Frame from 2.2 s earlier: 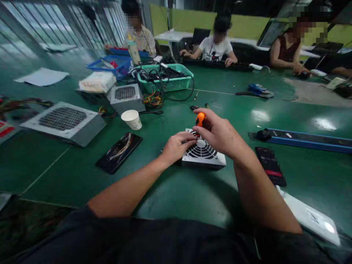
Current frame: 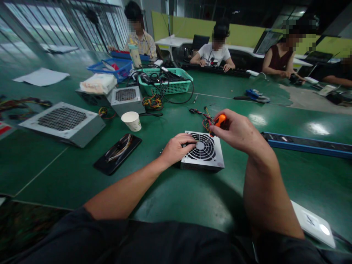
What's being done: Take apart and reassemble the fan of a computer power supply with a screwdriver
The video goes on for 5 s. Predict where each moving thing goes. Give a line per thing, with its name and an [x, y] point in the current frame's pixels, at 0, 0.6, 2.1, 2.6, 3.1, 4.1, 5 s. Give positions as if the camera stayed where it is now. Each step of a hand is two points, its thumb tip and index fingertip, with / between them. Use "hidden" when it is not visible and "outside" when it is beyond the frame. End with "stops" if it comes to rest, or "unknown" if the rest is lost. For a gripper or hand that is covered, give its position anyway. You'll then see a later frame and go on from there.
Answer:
orange-handled screwdriver: [218, 123] [220, 122] [213, 120] [219, 127] [215, 132] [218, 127] [215, 138]
right hand: [211, 128]/[214, 124] [212, 127]/[215, 122] [207, 125]/[209, 115] [211, 134]/[212, 125] [209, 139]/[209, 132] [211, 135]/[211, 120] [211, 145]/[208, 140]

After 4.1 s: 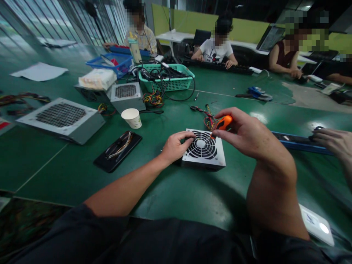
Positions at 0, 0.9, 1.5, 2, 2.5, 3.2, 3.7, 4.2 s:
orange-handled screwdriver: [221, 125] [218, 136] [222, 116] [202, 126] [200, 129] [219, 120] [218, 126] [212, 128]
left hand: [193, 139]/[197, 137] [193, 139]/[197, 138] [194, 141]/[197, 136] [189, 171]/[200, 136] [191, 161]/[199, 133] stops
right hand: [214, 134]/[214, 118] [214, 143]/[210, 138] [213, 125]/[216, 108] [199, 133]/[199, 120] [198, 133]/[195, 122] [211, 129]/[214, 115] [212, 133]/[212, 124] [208, 135]/[207, 127]

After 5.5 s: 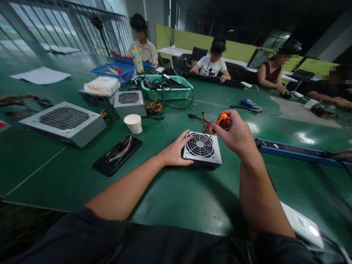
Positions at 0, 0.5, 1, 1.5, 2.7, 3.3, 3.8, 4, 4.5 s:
orange-handled screwdriver: [219, 122] [209, 131] [204, 137] [209, 133] [220, 120] [209, 123] [205, 119] [204, 117] [203, 116]
right hand: [214, 126]/[220, 116] [206, 134]/[207, 126] [206, 141]/[201, 136] [207, 138]/[206, 130] [212, 125]/[219, 113] [204, 129]/[207, 117] [203, 122]/[203, 108] [201, 121]/[202, 107] [199, 119]/[200, 105]

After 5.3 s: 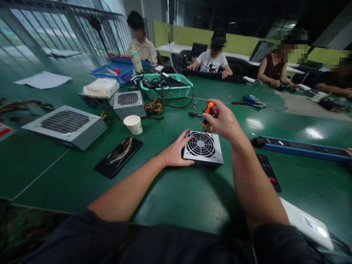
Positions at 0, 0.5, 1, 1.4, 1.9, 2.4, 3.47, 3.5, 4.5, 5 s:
orange-handled screwdriver: [209, 112] [218, 122] [220, 124] [225, 123] [218, 131] [217, 139] [200, 136] [199, 136] [190, 134] [194, 132]
right hand: [204, 116]/[205, 103] [211, 127]/[216, 117] [212, 128]/[217, 121] [215, 128]/[219, 121] [210, 137]/[213, 131] [213, 144]/[210, 138] [195, 143]/[196, 130] [194, 143]/[195, 130] [188, 139]/[187, 116] [191, 138]/[190, 121]

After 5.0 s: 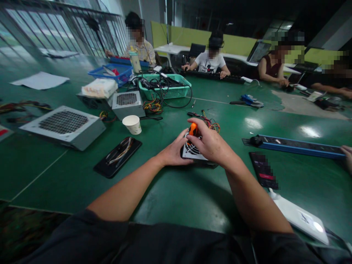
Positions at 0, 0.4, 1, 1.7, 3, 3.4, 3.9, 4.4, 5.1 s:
orange-handled screwdriver: [192, 131] [217, 119] [227, 133] [223, 122] [203, 135] [215, 128] [214, 133] [213, 138] [216, 135]
right hand: [190, 137]/[188, 120] [210, 126]/[214, 105] [221, 140]/[222, 131] [216, 128]/[220, 113] [201, 140]/[199, 129] [210, 135]/[211, 123] [211, 140]/[208, 129] [211, 144]/[206, 138] [213, 142]/[210, 131]

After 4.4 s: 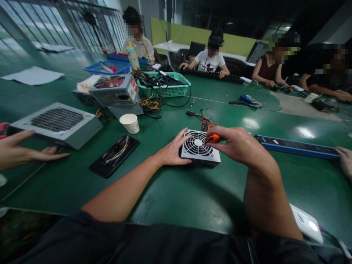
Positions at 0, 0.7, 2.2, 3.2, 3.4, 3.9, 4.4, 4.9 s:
orange-handled screwdriver: [212, 138] [216, 135] [209, 126] [218, 123] [221, 121] [223, 121] [213, 131] [217, 125]
right hand: [210, 144]/[205, 137] [213, 142]/[209, 131] [207, 130]/[208, 119] [212, 126]/[216, 116] [214, 124]/[220, 115] [214, 126]/[220, 113] [207, 138]/[208, 128] [207, 134]/[213, 119]

